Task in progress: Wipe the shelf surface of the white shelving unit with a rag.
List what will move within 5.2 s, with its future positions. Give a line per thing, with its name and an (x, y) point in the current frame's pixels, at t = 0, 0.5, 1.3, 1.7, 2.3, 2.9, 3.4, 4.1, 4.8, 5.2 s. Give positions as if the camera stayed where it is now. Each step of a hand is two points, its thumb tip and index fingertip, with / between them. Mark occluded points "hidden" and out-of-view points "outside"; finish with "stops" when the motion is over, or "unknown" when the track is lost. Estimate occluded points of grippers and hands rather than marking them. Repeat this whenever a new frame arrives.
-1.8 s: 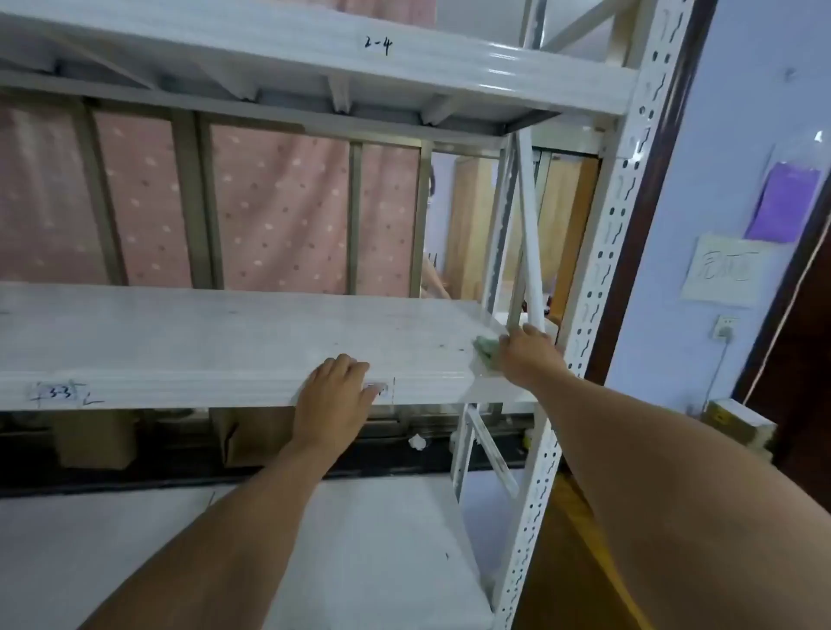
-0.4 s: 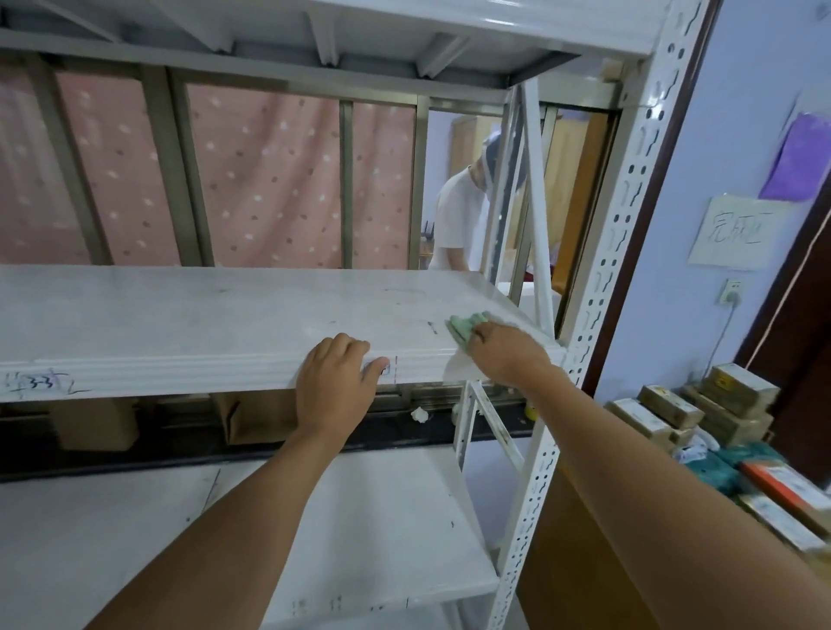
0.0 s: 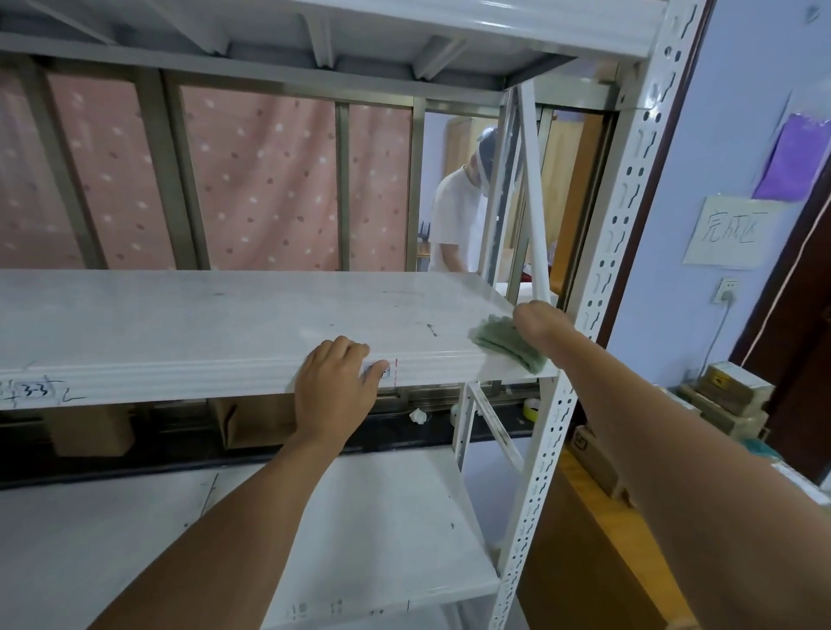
small green rag: (506, 342) (491, 324) (436, 325) (477, 315) (421, 305) (445, 308) (446, 292) (394, 294) (404, 308) (414, 289)
left hand: (377, 365)/(360, 353) (379, 358)/(361, 353) (439, 337)/(414, 361) (418, 339)/(396, 351) (400, 336)/(379, 359) (397, 332)/(379, 357) (395, 333)/(378, 360) stops
right hand: (523, 312)/(523, 330) (485, 314)/(512, 313) (444, 316)/(437, 303) (479, 309)/(494, 298) (419, 302)/(413, 289) (447, 301)/(448, 285) (448, 289)/(455, 292) (388, 282)/(389, 297) (406, 302)/(392, 293) (420, 283)/(412, 278)

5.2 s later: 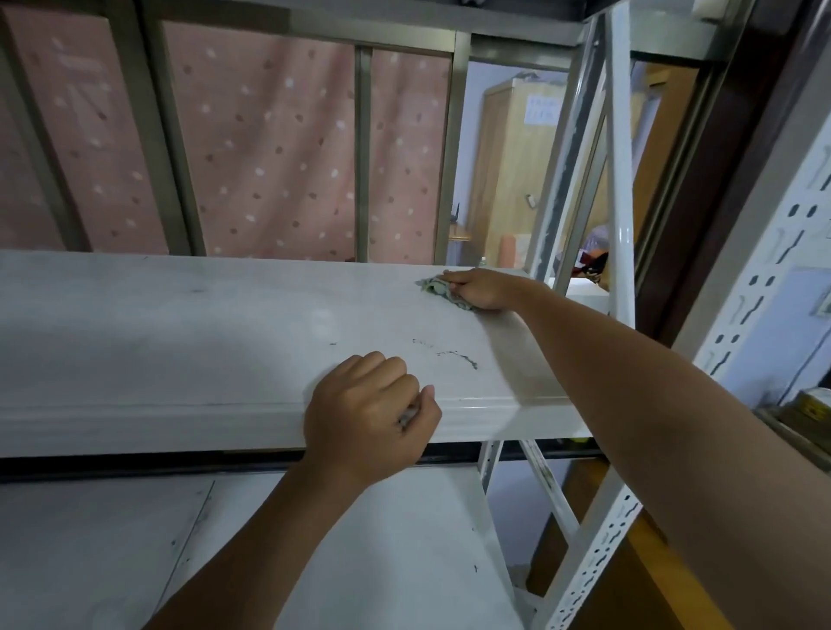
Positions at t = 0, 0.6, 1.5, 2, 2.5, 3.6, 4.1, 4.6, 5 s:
small green rag: (445, 291) (510, 309) (490, 311) (419, 279) (402, 323) (480, 288) (486, 322) (498, 330) (519, 302)
right hand: (453, 285)/(443, 277) (520, 313)/(505, 307) (499, 306)/(507, 307) (419, 281)/(418, 276) (420, 329)/(398, 311) (486, 286)/(476, 279) (495, 325)/(475, 318) (517, 326)/(491, 313) (545, 314)/(518, 301)

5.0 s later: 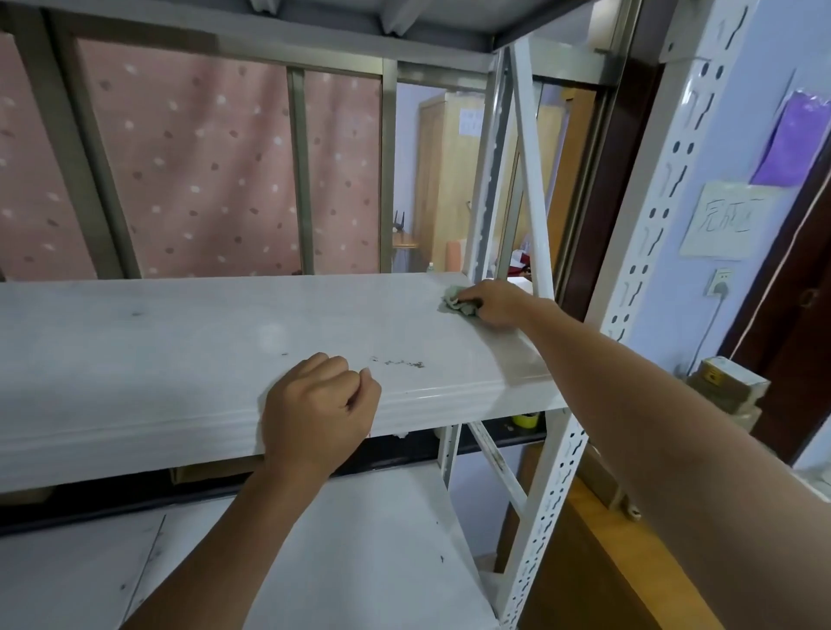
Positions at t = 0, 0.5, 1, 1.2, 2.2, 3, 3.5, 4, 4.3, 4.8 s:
small green rag: (458, 301) (484, 347) (475, 331) (460, 323) (281, 314) (235, 283) (137, 351) (166, 286) (29, 345) (35, 335)
left hand: (348, 365)/(334, 413) (352, 370)/(336, 418) (266, 412)/(266, 405) (280, 398)/(257, 420) (299, 361)/(261, 399) (191, 393)/(165, 428) (181, 390)/(149, 437) (149, 409)/(121, 452) (123, 414)/(96, 463) (116, 421)/(83, 469)
right hand: (481, 311)/(458, 300) (504, 359)/(479, 340) (490, 321)/(491, 329) (470, 312)/(480, 326) (286, 307)/(269, 305) (233, 275)/(231, 274) (146, 341)/(109, 341) (162, 279)/(160, 275) (31, 337)/outside (45, 329)/(48, 321)

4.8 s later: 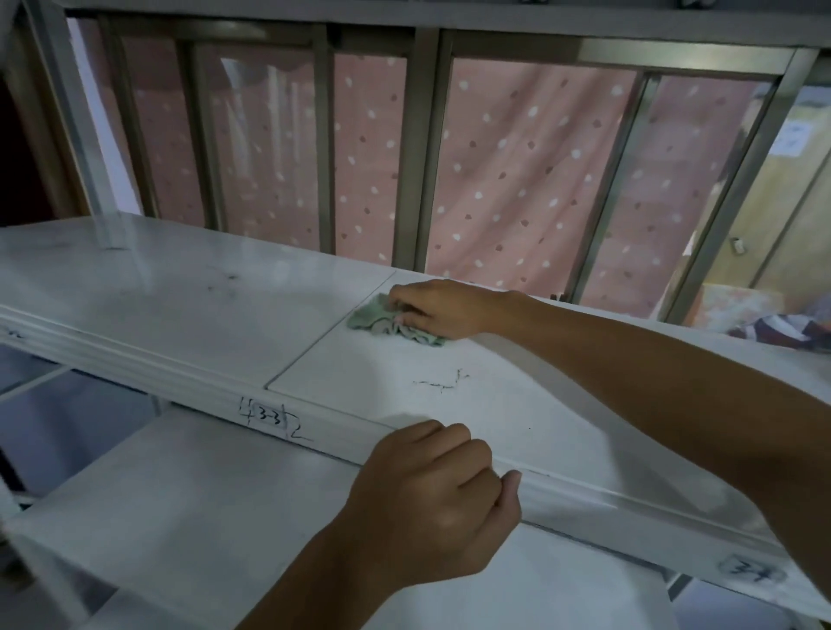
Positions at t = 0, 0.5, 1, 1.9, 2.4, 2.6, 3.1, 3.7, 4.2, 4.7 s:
small green rag: (390, 320) (356, 368) (316, 352) (519, 383) (579, 402) (599, 406) (763, 467) outside outside outside
left hand: (496, 456)/(460, 494) (328, 325)/(335, 313) (396, 345)/(397, 326) (653, 367)/(580, 359) (584, 377)/(559, 357) (606, 386)/(579, 359) (776, 453)/(741, 410) outside outside outside
right hand: (399, 316)/(398, 309) (380, 350)/(358, 347) (546, 324)/(533, 337) outside outside outside outside outside outside outside

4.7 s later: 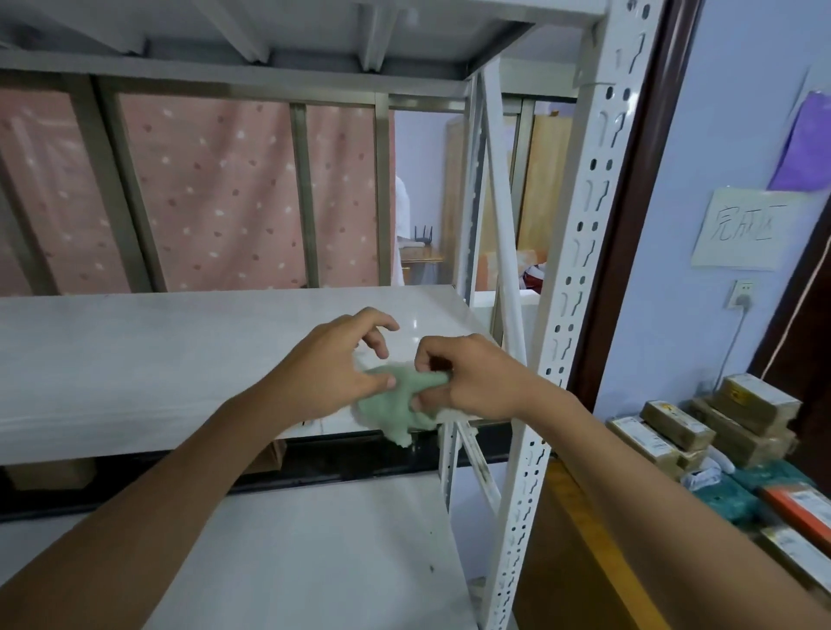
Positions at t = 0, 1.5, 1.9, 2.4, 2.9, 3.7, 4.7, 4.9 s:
small green rag: (400, 400) (454, 363) (333, 362) (369, 353) (386, 312) (400, 298) (246, 424) (183, 451)
left hand: (395, 378)/(399, 332) (365, 387)/(356, 403) (242, 398)/(233, 410) (334, 376)/(304, 401) (336, 370)/(321, 384) (340, 389)/(325, 382) (197, 396)/(172, 421) (153, 387)/(134, 414)
right hand: (417, 398)/(435, 376) (470, 340)/(475, 338) (356, 336)/(361, 330) (376, 330)/(386, 334) (399, 293)/(404, 293) (410, 285)/(417, 281) (231, 398)/(234, 394) (197, 418)/(193, 420)

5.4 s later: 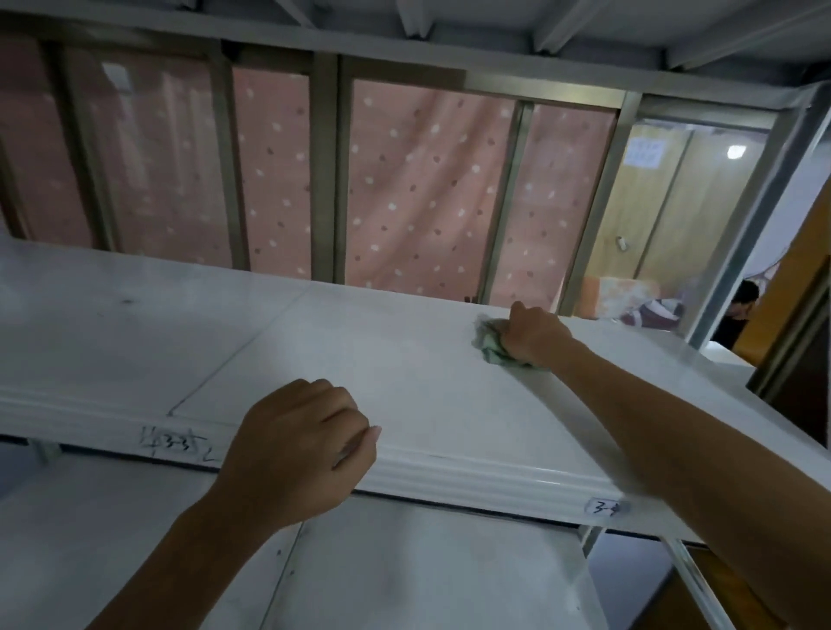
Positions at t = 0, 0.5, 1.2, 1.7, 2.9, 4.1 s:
small green rag: (497, 343) (397, 313) (403, 377) (356, 297) (253, 417) (44, 389)
left hand: (369, 412)/(343, 440) (363, 410)/(338, 441) (286, 415)/(261, 435) (254, 434)/(254, 437) (180, 428)/(154, 445) outside
right hand: (499, 321)/(519, 322) (396, 298)/(405, 297) (398, 341)/(411, 343) (353, 283)/(362, 282) (231, 382)/(262, 374) (74, 355)/(74, 358)

